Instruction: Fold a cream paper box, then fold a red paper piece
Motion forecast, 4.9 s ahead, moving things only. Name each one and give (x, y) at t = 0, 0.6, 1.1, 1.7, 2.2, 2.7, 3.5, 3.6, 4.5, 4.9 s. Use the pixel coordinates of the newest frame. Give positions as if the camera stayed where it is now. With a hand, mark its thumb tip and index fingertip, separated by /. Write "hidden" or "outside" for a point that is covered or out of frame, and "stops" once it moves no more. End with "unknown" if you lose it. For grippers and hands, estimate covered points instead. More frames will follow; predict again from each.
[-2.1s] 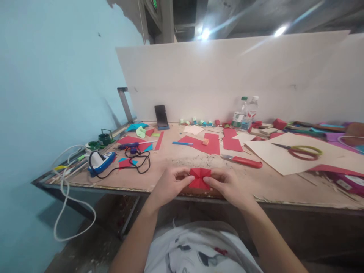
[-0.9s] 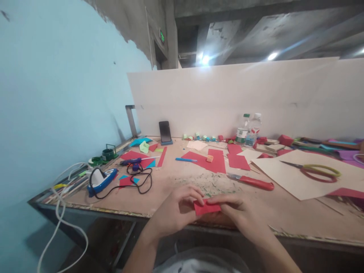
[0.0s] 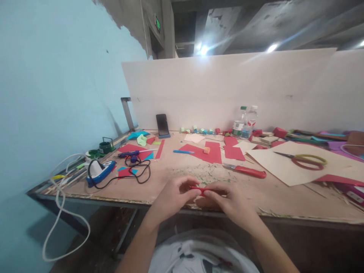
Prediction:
red folded origami paper: (201, 191) (202, 190) (200, 189) (201, 191) (199, 188) (197, 187) (198, 193) (199, 194) (202, 184) (198, 178)
left hand: (201, 192)/(199, 190) (200, 193)/(201, 200) (199, 193)/(202, 200) (198, 190)/(202, 197) (199, 190)/(200, 190) (200, 192)/(199, 183) (198, 189)/(197, 196) (198, 189)/(197, 192) (199, 198)/(198, 195) (195, 191)/(194, 186)
right hand: (204, 190)/(201, 198) (203, 193)/(199, 201) (203, 190)/(197, 200) (201, 188)/(195, 195) (204, 188)/(203, 203) (202, 195)/(197, 180) (204, 191)/(200, 194) (204, 190)/(203, 196) (209, 179)/(206, 175) (207, 192)/(203, 186)

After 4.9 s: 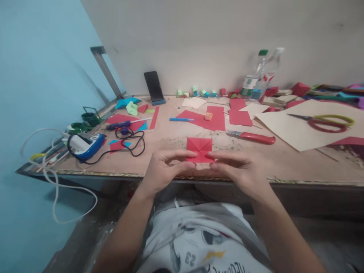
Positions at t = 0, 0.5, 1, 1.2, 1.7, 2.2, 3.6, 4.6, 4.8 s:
red folded origami paper: (200, 150) (202, 154) (200, 156) (199, 153) (199, 152) (201, 152) (213, 156) (216, 163) (216, 162)
left hand: (196, 165)/(195, 159) (196, 166)/(198, 160) (195, 164)/(196, 166) (194, 160)/(193, 162) (194, 159)/(194, 161) (193, 158)/(191, 159) (209, 160)/(213, 153) (209, 166)/(217, 161) (207, 164)/(213, 160)
right hand: (210, 165)/(206, 159) (210, 166)/(206, 163) (209, 168)/(204, 167) (209, 165)/(202, 164) (206, 161)/(204, 165) (209, 158)/(208, 163) (208, 163)/(208, 161) (211, 163)/(206, 164) (210, 163)/(206, 165)

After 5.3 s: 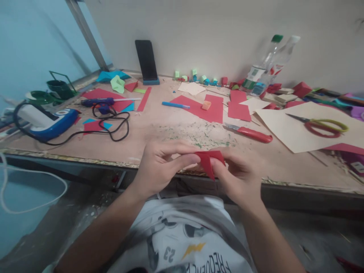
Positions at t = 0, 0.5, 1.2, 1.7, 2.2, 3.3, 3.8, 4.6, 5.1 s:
red folded origami paper: (209, 161) (209, 158) (210, 156) (209, 155) (205, 151) (200, 140) stops
left hand: (201, 157)/(204, 156) (200, 156)/(203, 153) (202, 157)/(205, 154) (202, 155)/(202, 155) (198, 150)/(198, 152) (199, 146)/(194, 160) (196, 143)/(196, 154) stops
right hand: (209, 160)/(203, 161) (199, 166)/(198, 164) (198, 162)/(200, 161) (197, 160)/(198, 159) (192, 161)/(194, 164) (207, 151)/(207, 152) (212, 150)/(219, 150) (215, 151)/(216, 150) (215, 147)/(217, 150)

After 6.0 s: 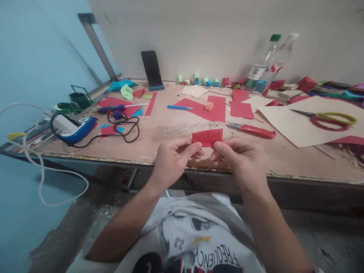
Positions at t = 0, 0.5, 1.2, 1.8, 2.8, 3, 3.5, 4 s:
red folded origami paper: (208, 138) (208, 141) (210, 142) (210, 142) (210, 147) (208, 147) (205, 151) (215, 147)
left hand: (203, 143)/(202, 155) (206, 145)/(204, 156) (206, 147)/(204, 157) (205, 151)/(199, 163) (200, 148)/(204, 142) (201, 147)/(203, 142) (202, 143)/(200, 148) (207, 150)/(204, 153)
right hand: (212, 141)/(214, 155) (211, 143)/(211, 154) (205, 147)/(206, 155) (210, 145)/(211, 157) (209, 147)/(214, 158) (211, 147)/(215, 156) (208, 150)/(213, 161) (213, 143)/(214, 146)

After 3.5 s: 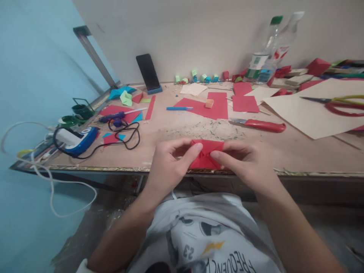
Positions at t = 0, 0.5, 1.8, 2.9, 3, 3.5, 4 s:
red folded origami paper: (206, 154) (217, 149) (208, 158) (216, 165) (216, 165) (219, 166) (213, 160)
left hand: (203, 145)/(202, 151) (209, 152)/(207, 155) (206, 157)/(207, 139) (210, 154)/(213, 152) (209, 154)/(212, 151) (211, 154)/(213, 153) (223, 164)/(219, 155)
right hand: (210, 152)/(217, 164) (214, 145)/(216, 148) (211, 160)/(210, 148) (223, 162)/(220, 157) (223, 161)/(220, 157) (222, 156)/(220, 158) (218, 157)/(218, 155)

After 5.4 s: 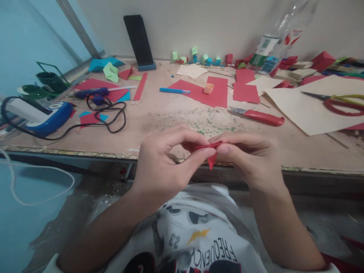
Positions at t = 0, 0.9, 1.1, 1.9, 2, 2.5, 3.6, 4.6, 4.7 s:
red folded origami paper: (211, 152) (211, 155) (210, 150) (204, 145) (203, 145) (205, 140) (209, 140) (203, 150) (201, 149)
left hand: (213, 148)/(211, 152) (211, 149)/(209, 154) (209, 144)/(204, 147) (201, 128)/(200, 136) (198, 124)/(195, 132) (202, 125)/(189, 136) (199, 131)/(194, 140) (198, 139)/(195, 147) (197, 138)/(191, 149)
right hand: (213, 146)/(214, 144) (214, 144)/(214, 146) (210, 146)/(208, 146) (205, 143)/(201, 152) (211, 138)/(205, 146) (209, 139)/(203, 139) (209, 150)/(203, 139) (203, 141)/(202, 149) (204, 139)/(203, 149)

